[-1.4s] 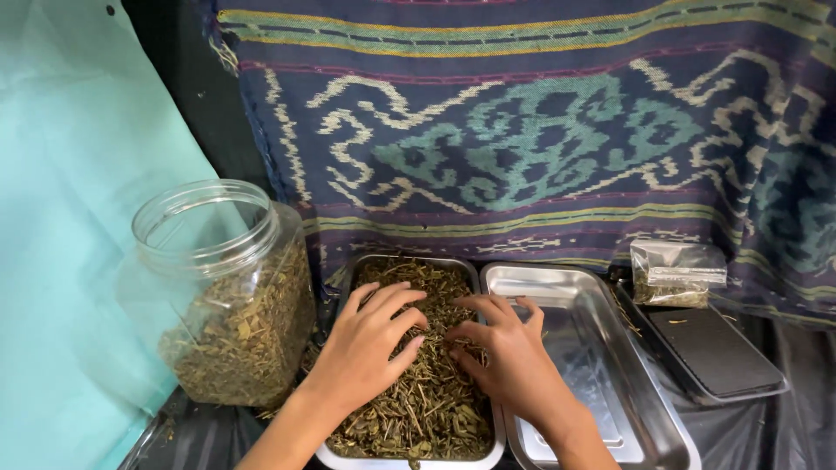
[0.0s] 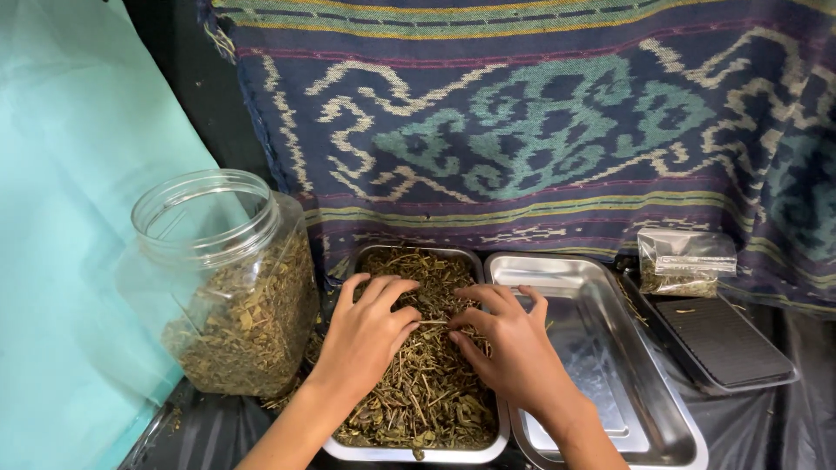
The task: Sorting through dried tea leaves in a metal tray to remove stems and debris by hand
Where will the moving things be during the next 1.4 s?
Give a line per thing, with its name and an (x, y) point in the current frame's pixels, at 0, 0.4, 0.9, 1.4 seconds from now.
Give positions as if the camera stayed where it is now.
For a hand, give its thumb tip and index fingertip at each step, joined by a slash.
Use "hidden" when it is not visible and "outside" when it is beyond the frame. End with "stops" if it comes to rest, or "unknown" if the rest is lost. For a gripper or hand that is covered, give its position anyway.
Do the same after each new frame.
thin pale tea stem: (434, 322) (437, 323) (531, 285) hidden
left hand: (413, 326)/(414, 320) (421, 327)/(425, 321) (416, 319)/(412, 314) (430, 328)/(426, 321)
right hand: (455, 341)/(456, 333) (454, 335)/(451, 324) (534, 293)/(537, 287) (445, 342)/(440, 322)

